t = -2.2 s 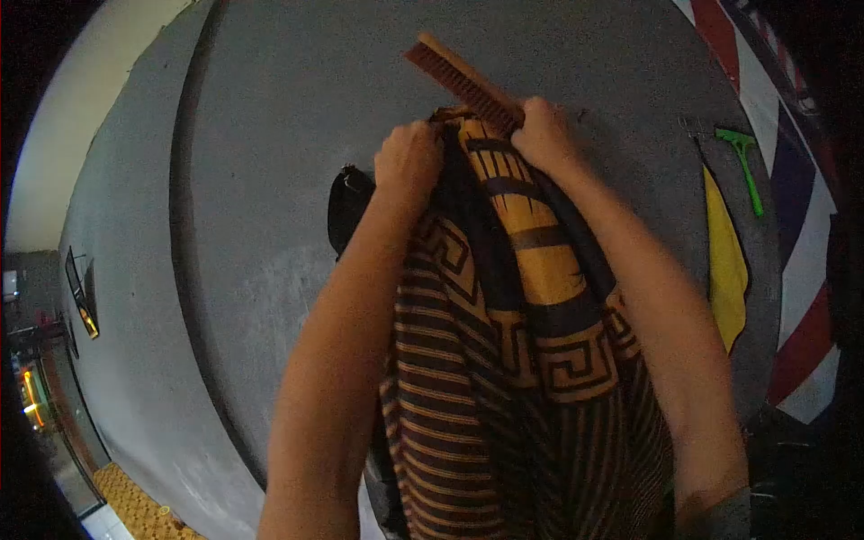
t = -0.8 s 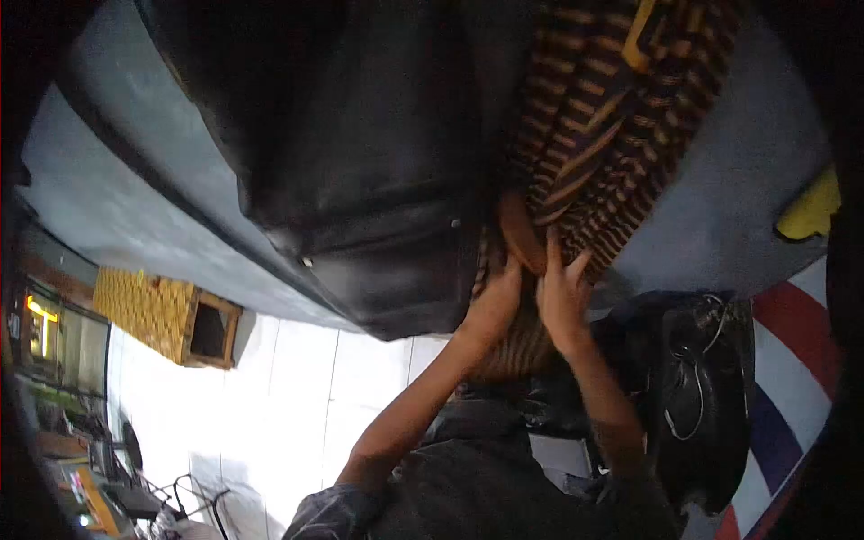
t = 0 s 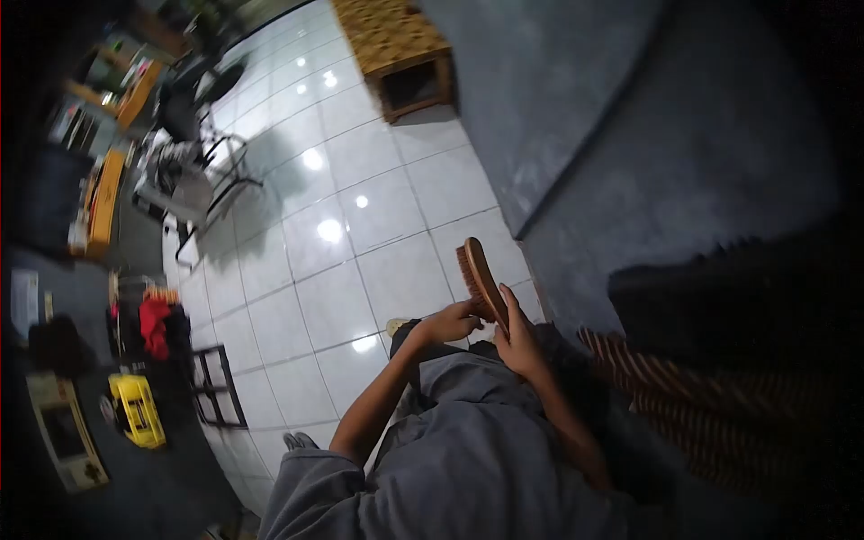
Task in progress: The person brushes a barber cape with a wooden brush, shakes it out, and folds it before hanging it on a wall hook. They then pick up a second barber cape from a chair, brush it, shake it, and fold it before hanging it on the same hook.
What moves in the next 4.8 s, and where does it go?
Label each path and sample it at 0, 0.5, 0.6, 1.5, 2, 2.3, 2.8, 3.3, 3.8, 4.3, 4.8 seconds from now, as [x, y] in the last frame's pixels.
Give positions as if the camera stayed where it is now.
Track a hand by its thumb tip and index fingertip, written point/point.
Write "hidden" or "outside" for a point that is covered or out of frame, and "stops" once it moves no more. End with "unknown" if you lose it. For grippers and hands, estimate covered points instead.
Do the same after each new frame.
wooden brush: [487, 286] [286, 287] [306, 322] [166, 295] [142, 273] [125, 249] [129, 194] [164, 143] [151, 139] [120, 200] [126, 218]
black barber cape with red graphic print: [175, 159] [175, 159] [175, 159] [175, 159] [175, 159] [175, 159] [175, 159] [170, 169] [157, 162] [151, 182] [151, 212]
left hand: [480, 324]/[487, 307] [301, 305]/[275, 286] [316, 332]/[300, 307] [164, 314]/[168, 312] [147, 278]/[145, 272] [128, 255]/[126, 248] [126, 205]/[126, 197] [149, 166]/[147, 163] [133, 161]/[134, 160] [122, 208]/[131, 206] [120, 230]/[124, 241]
right hand: [500, 327]/[507, 285] [276, 335]/[255, 281] [277, 368]/[242, 334] [128, 321]/[111, 320] [145, 253]/[142, 255] [125, 255]/[126, 252] [125, 205]/[130, 204] [157, 150]/[168, 141] [148, 146]/[151, 141] [118, 207]/[120, 201] [123, 230]/[128, 225]

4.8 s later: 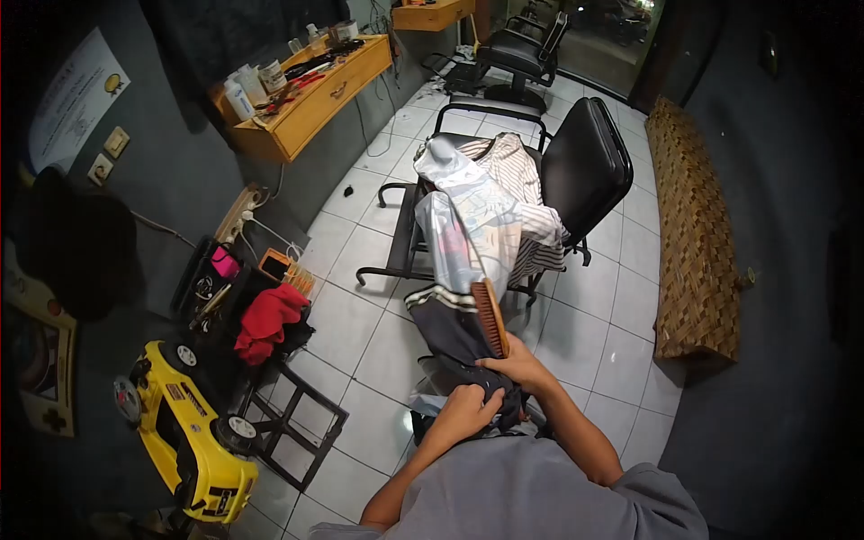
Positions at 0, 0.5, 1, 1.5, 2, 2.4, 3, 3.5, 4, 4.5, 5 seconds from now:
wooden brush: [495, 333] [536, 483] [572, 532] outside outside outside outside outside outside outside outside
black barber cape with red graphic print: [466, 283] [499, 418] [523, 538] outside outside outside outside outside outside outside outside
left hand: [506, 391]/[483, 403] [494, 488]/[487, 456] outside outside outside outside outside outside outside outside outside
right hand: [480, 358]/[480, 338] [541, 504]/[528, 475] outside/[576, 533] outside outside outside outside outside outside outside outside

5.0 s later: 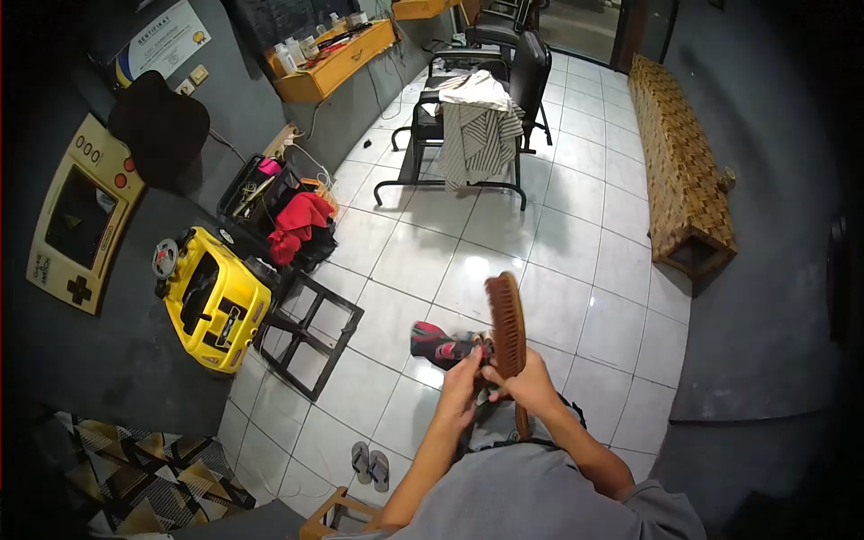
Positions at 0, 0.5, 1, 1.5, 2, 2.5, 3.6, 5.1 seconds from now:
wooden brush: [510, 348] [513, 384] [520, 250] [513, 205] [547, 229] [557, 313] [511, 247] [415, 260]
black barber cape with red graphic print: [452, 351] [457, 350] [486, 221] [514, 154] [533, 170] [529, 111] [465, 206] [278, 234]
left hand: [476, 351]/[493, 363] [457, 361]/[448, 347] [465, 214]/[454, 204] [508, 147]/[473, 126] [492, 147]/[494, 149] [494, 102]/[467, 86] [397, 211]/[400, 210] [218, 242]/[233, 246]
right hand: [488, 369]/[494, 351] [514, 403]/[514, 386] [540, 274]/[531, 286] [540, 221]/[529, 225] [564, 245]/[560, 255] [562, 318]/[562, 316] [534, 255]/[537, 265] [423, 274]/[435, 286]

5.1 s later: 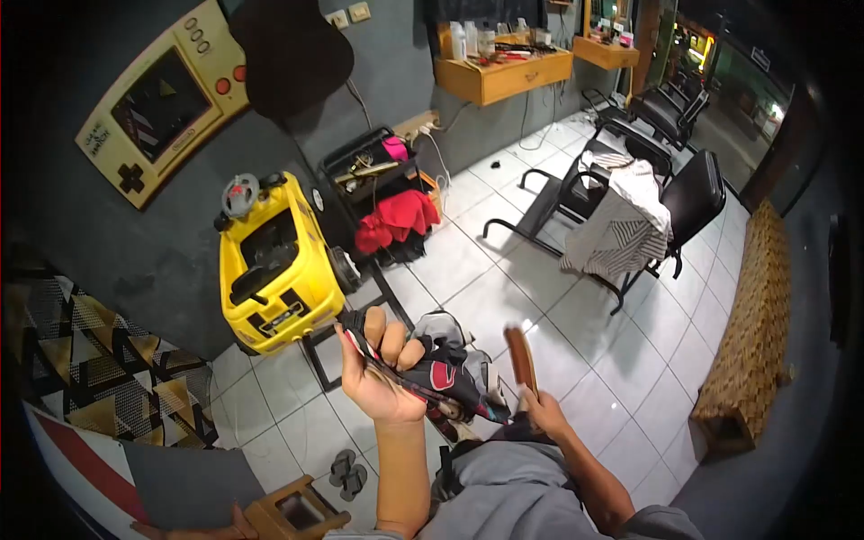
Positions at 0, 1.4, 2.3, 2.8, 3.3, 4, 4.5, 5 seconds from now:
wooden brush: [524, 371] [592, 302] [645, 284] [587, 265] [557, 319] [533, 386] [487, 303] [529, 361]
black barber cape with red graphic print: [439, 371] [495, 352] [557, 349] [562, 345] [535, 332] [506, 278] [490, 315] [453, 360]
left hand: [338, 328]/[362, 348] [443, 351]/[436, 341] [522, 366]/[545, 332] [545, 335]/[562, 305] [507, 341]/[519, 318] [425, 227]/[396, 192] [428, 291]/[412, 265] [351, 335]/[331, 307]
right hand: [526, 392]/[529, 406] [558, 341]/[565, 347] [601, 329]/[607, 331] [569, 317]/[575, 303] [567, 346]/[560, 342] [550, 387]/[551, 386] [531, 335]/[516, 313] [548, 373]/[547, 377]

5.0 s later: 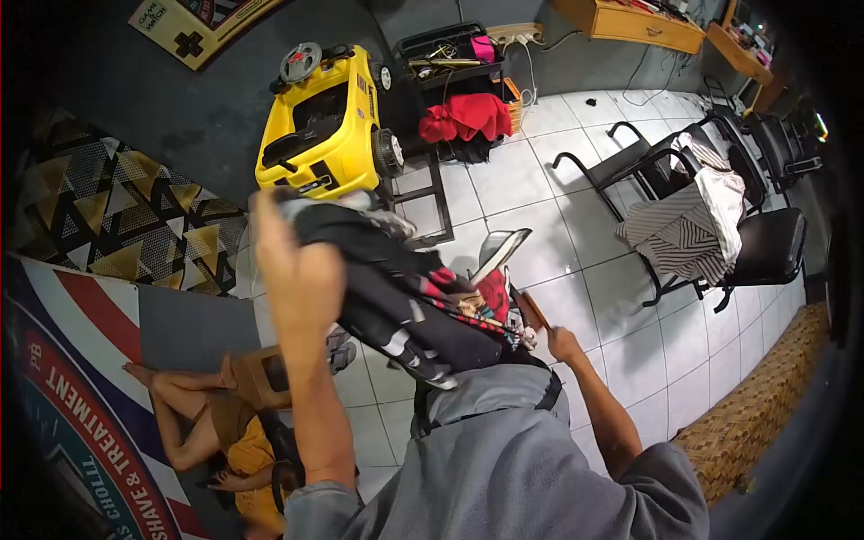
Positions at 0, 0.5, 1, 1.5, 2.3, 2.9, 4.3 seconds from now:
wooden brush: [536, 313] [502, 337] [506, 287] [506, 317] [482, 300] [437, 259] [505, 248]
black barber cape with red graphic print: [405, 297] [407, 290] [435, 318] [372, 270] [395, 246] [443, 291] [401, 307]
left hand: [304, 237]/[292, 203] [350, 204]/[352, 168] [437, 301]/[426, 297] [221, 185]/[238, 167] [303, 181]/[307, 167] [376, 245]/[370, 227] [288, 250]/[294, 240]
right hand: [548, 335]/[546, 338] [518, 348]/[518, 345] [525, 314]/[522, 313] [522, 336]/[521, 324] [504, 328]/[509, 324] [470, 308]/[473, 290] [495, 307]/[503, 287]

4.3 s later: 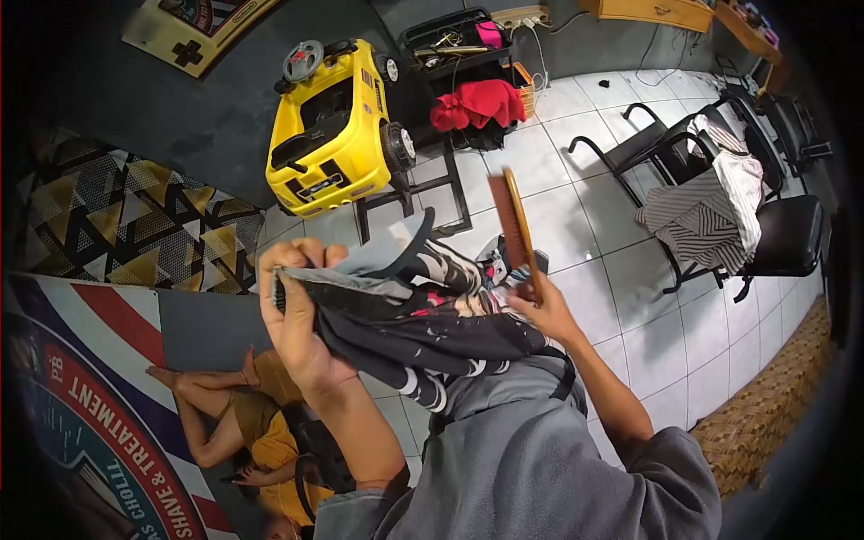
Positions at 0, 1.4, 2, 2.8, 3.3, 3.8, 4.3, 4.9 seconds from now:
wooden brush: [520, 243] [513, 288] [658, 228] [621, 235] [589, 241] [569, 307] [495, 300] [500, 244]
black barber cape with red graphic print: [412, 313] [477, 314] [516, 296] [511, 285] [493, 272] [428, 271] [435, 275] [441, 264]
left hand: [286, 277]/[293, 263] [449, 277]/[464, 279] [486, 280]/[497, 286] [458, 201]/[475, 190] [453, 227]/[464, 198] [355, 241]/[358, 211] [387, 255]/[385, 211] [389, 257]/[388, 212]
right hand: [510, 305]/[519, 283] [497, 346]/[520, 329] [618, 255]/[622, 260] [551, 318]/[554, 326] [564, 298]/[552, 298] [571, 322]/[575, 334] [511, 319]/[514, 314] [517, 306]/[511, 305]

